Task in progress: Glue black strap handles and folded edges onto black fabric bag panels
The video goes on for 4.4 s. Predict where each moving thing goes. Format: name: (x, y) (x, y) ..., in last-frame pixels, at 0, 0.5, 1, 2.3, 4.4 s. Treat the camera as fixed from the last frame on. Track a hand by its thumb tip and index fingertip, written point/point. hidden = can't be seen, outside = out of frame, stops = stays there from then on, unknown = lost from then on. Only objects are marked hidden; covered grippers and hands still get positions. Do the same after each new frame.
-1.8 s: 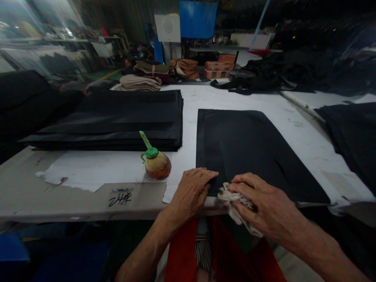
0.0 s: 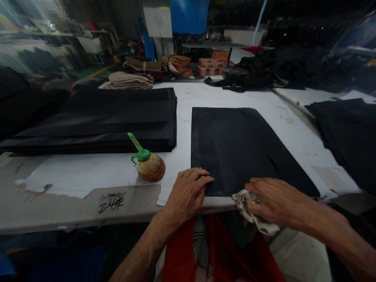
crumpled beige rag: (254, 211) (237, 241) (12, 210) (72, 181) (72, 181)
left hand: (203, 187)/(215, 181) (203, 190)/(214, 184) (209, 192)/(217, 187) (202, 187)/(214, 179) (188, 189)/(203, 189)
right hand: (251, 201)/(251, 202) (253, 248)/(234, 221) (62, 210)/(60, 208) (207, 204)/(188, 199) (325, 205)/(299, 182)

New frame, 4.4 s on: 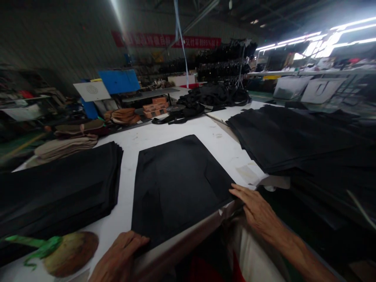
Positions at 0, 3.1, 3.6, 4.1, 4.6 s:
black fabric bag panel: (176, 185) (186, 149) (122, 112) (34, 117) (49, 215)
left hand: (127, 258)/(148, 247) (143, 123)/(139, 125) outside outside outside

